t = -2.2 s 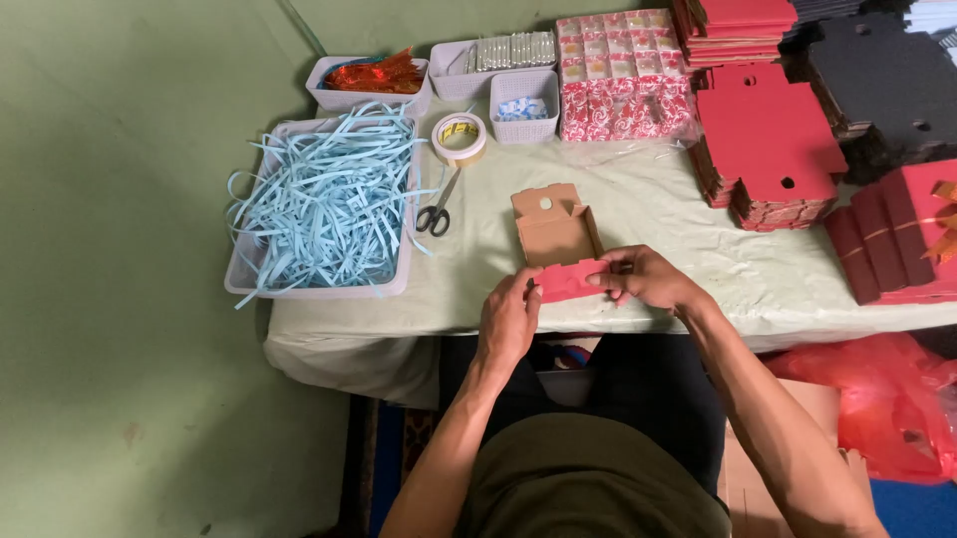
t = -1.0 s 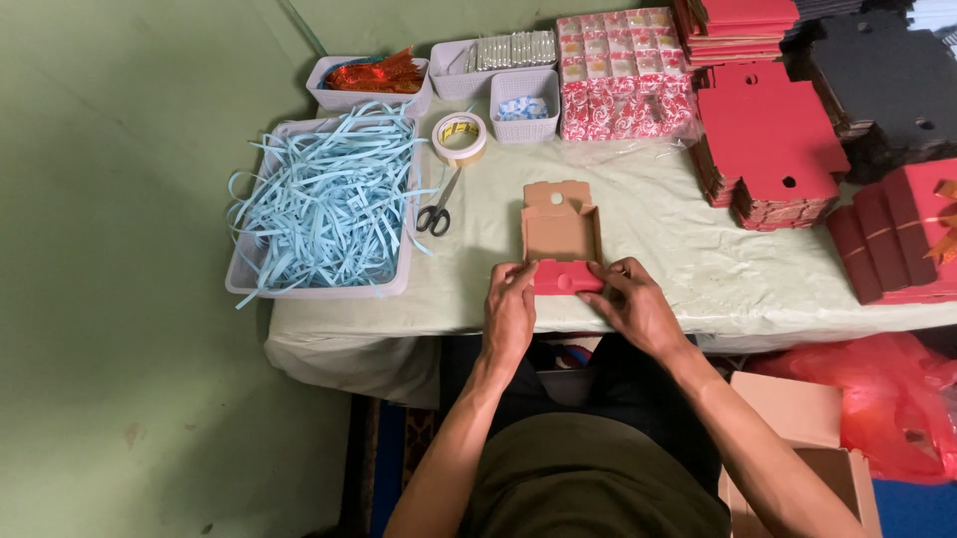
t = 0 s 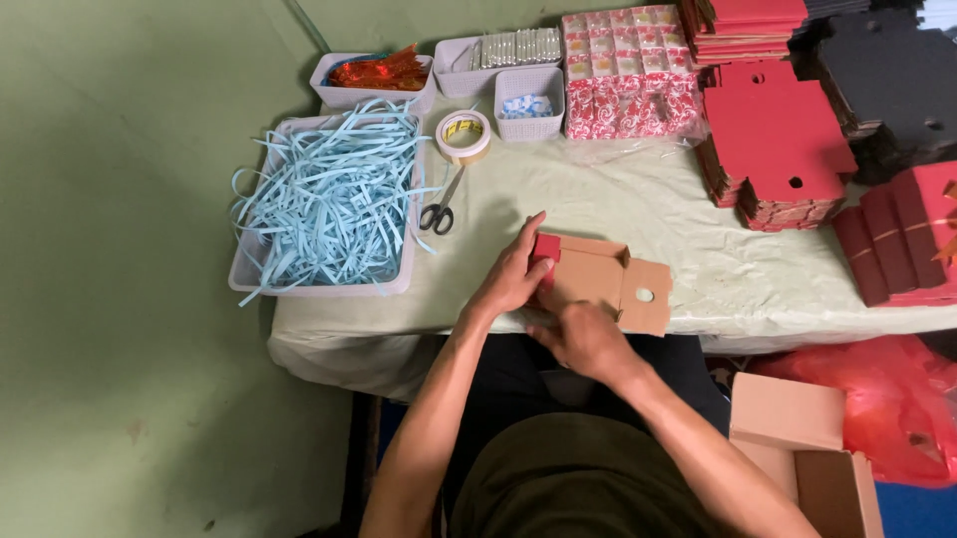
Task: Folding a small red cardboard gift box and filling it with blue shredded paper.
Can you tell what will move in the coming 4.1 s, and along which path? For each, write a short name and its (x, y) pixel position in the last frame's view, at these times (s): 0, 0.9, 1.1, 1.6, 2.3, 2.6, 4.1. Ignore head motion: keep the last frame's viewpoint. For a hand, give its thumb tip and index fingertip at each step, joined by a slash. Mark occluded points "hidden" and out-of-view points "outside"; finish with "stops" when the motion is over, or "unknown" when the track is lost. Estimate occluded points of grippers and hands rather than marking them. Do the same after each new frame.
small red cardboard gift box: (591, 279) (580, 306) (568, 306) stops
left hand: (548, 261)/(542, 207) (535, 267)/(516, 257) (534, 262)/(522, 255) (529, 260)/(522, 249) (532, 260)/(521, 241) (532, 260)/(524, 245) (532, 242)/(525, 250)
right hand: (530, 331)/(539, 310) (565, 247)/(565, 230) (568, 250)/(574, 232) (573, 256)/(573, 240) (575, 262)/(576, 237) (575, 260)/(571, 240) (572, 247)/(582, 249)

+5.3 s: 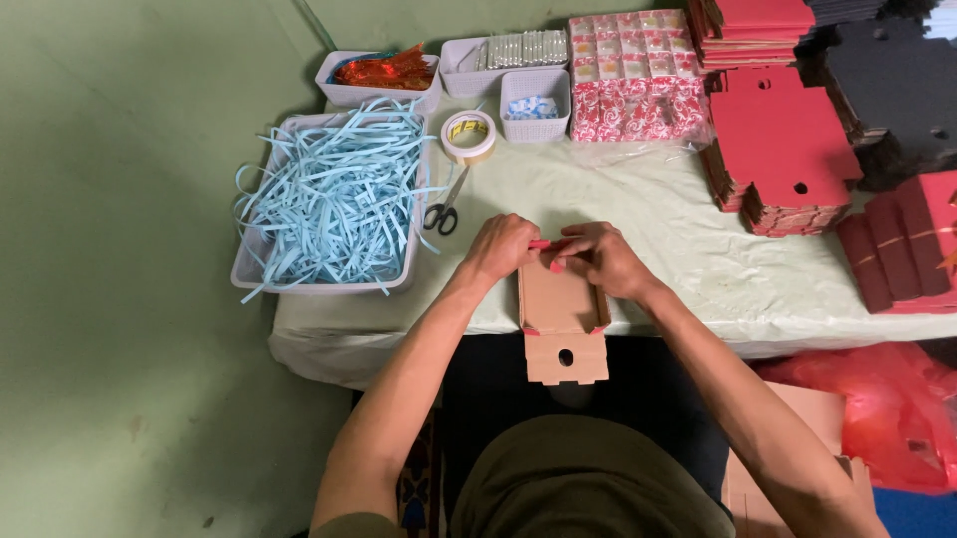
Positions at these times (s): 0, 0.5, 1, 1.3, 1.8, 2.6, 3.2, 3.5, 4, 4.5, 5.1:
small red cardboard gift box: (564, 305) (564, 304) (563, 305) (564, 306) (564, 307) (564, 307) (566, 308) (565, 305) (565, 304) (565, 302) (572, 282)
left hand: (532, 247)/(518, 253) (531, 249)/(521, 254) (536, 248)/(521, 251) (535, 247)/(520, 251) (537, 244)/(527, 250) (530, 244)/(525, 253) (542, 256)/(524, 214) (538, 271)/(513, 245) (544, 273)/(518, 243) (540, 270)/(517, 245) (513, 284)/(499, 304)
right hand: (557, 261)/(554, 259) (581, 250)/(578, 235) (571, 246)/(582, 244) (572, 247)/(586, 247) (571, 246)/(585, 251) (579, 246)/(578, 255) (577, 258)/(599, 224) (579, 269)/(596, 245) (581, 268)/(591, 243) (581, 264)/(592, 244) (533, 242)/(520, 247)

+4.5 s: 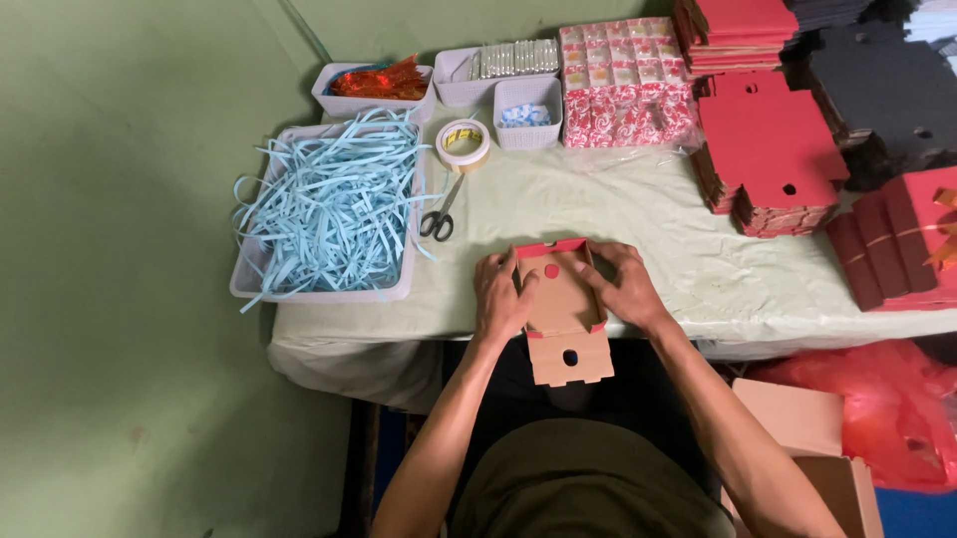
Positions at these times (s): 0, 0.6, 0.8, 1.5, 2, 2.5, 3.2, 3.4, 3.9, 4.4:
small red cardboard gift box: (562, 305) (569, 285) (562, 255) (562, 261) (569, 260) (568, 261) (569, 261) (569, 262) stops
left hand: (537, 274)/(514, 249) (511, 288)/(497, 308) (554, 310)/(537, 324) (518, 275)/(519, 272) (533, 237)/(530, 224) (531, 237)/(532, 228) (527, 226)/(531, 235) (531, 225)/(528, 229) (535, 227)/(530, 229) (535, 233)/(527, 230)
right hand: (577, 268)/(588, 247) (530, 246)/(517, 251) (500, 264)/(492, 269) (598, 243)/(607, 234) (602, 227)/(600, 223) (603, 230)/(598, 221) (603, 224)/(593, 228) (599, 227)/(603, 215) (591, 228)/(596, 218) (588, 231)/(594, 227)

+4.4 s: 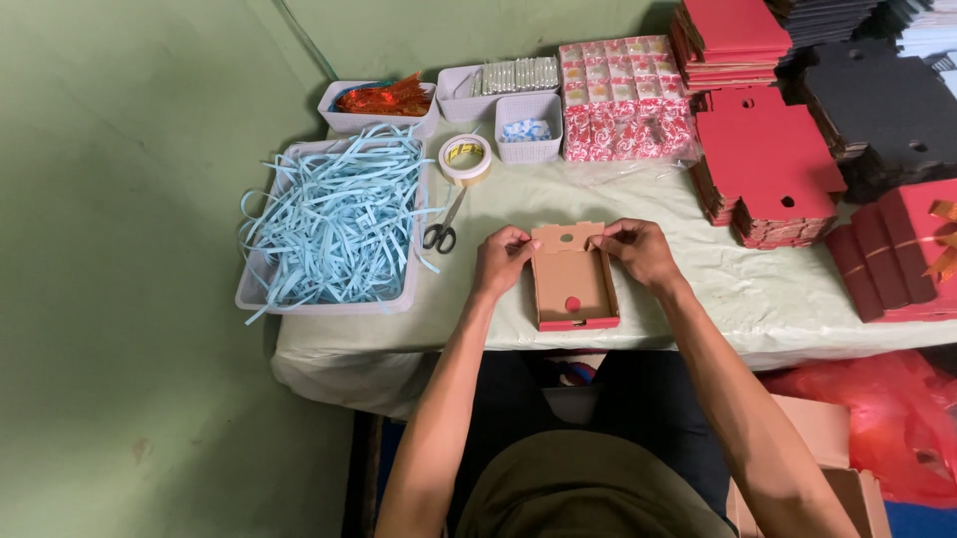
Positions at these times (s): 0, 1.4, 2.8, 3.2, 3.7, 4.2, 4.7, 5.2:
left hand: (537, 244)/(529, 241) (534, 250)/(533, 246) (534, 252)/(538, 245) (551, 270)/(542, 247) (547, 259)/(542, 251) (540, 251)/(541, 252) (549, 253)/(542, 258) (548, 247)/(544, 257)
right hand: (589, 242)/(595, 238) (598, 247)/(598, 222) (598, 247)/(591, 239) (602, 256)/(591, 239) (595, 257)/(593, 244) stops

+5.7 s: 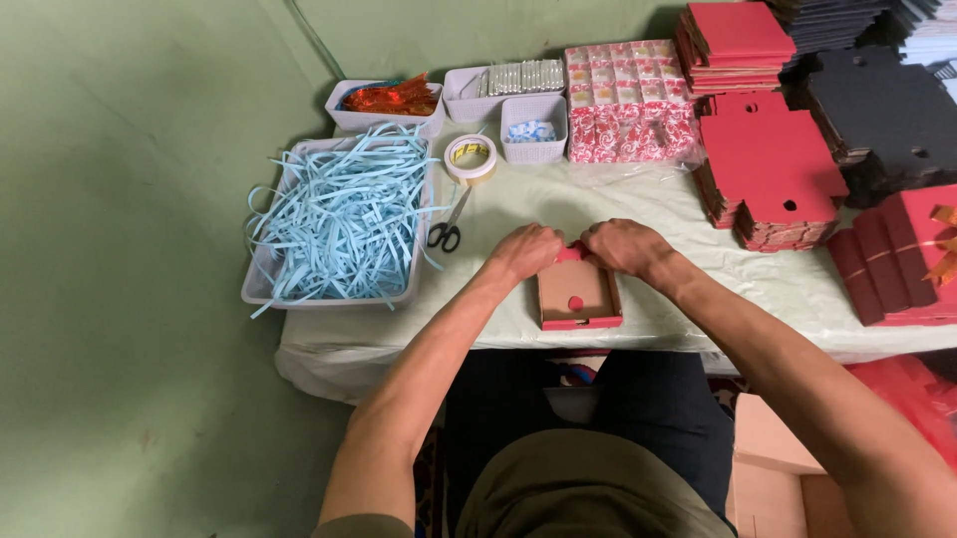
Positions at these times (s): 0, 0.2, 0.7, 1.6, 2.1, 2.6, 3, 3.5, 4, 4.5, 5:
left hand: (554, 245)/(548, 253) (551, 244)/(546, 250) (553, 250)/(545, 254) (550, 250)/(542, 251) (557, 247)/(548, 249) (545, 256)/(540, 252) (541, 251)/(537, 252) (545, 269)/(528, 246) (550, 271)/(528, 244) (551, 262)/(528, 238) (574, 271)/(532, 256)

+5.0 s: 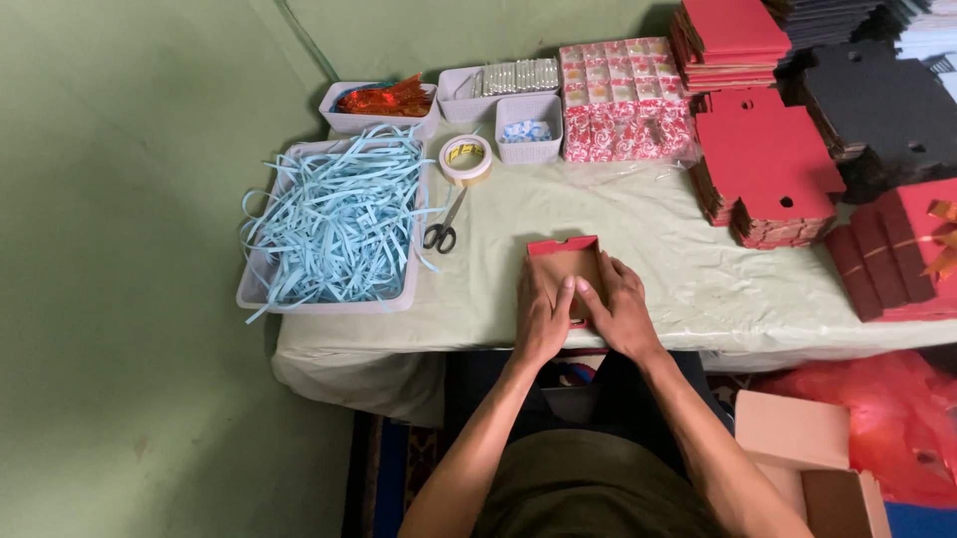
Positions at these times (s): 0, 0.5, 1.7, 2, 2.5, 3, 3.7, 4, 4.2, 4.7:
small red cardboard gift box: (565, 279) (564, 281) (566, 279) (567, 278) (565, 278) (561, 279) (559, 275) (560, 257) (557, 258) (542, 256)
left hand: (573, 276)/(530, 261) (548, 249)/(521, 239) (551, 260)/(517, 244) (568, 260)/(530, 242) (563, 257)/(521, 246) (552, 274)/(508, 263) (538, 287)/(521, 259) (529, 278)/(510, 251) (536, 274)/(518, 247) (533, 246)/(501, 235)
right hand: (576, 281)/(602, 255) (576, 276)/(600, 253) (596, 255)/(614, 237) (588, 243)/(603, 227) (578, 250)/(597, 231) (593, 254)/(610, 235) (591, 289)/(605, 263) (596, 281)/(610, 235) (597, 263)/(596, 240) (581, 254)/(582, 241)

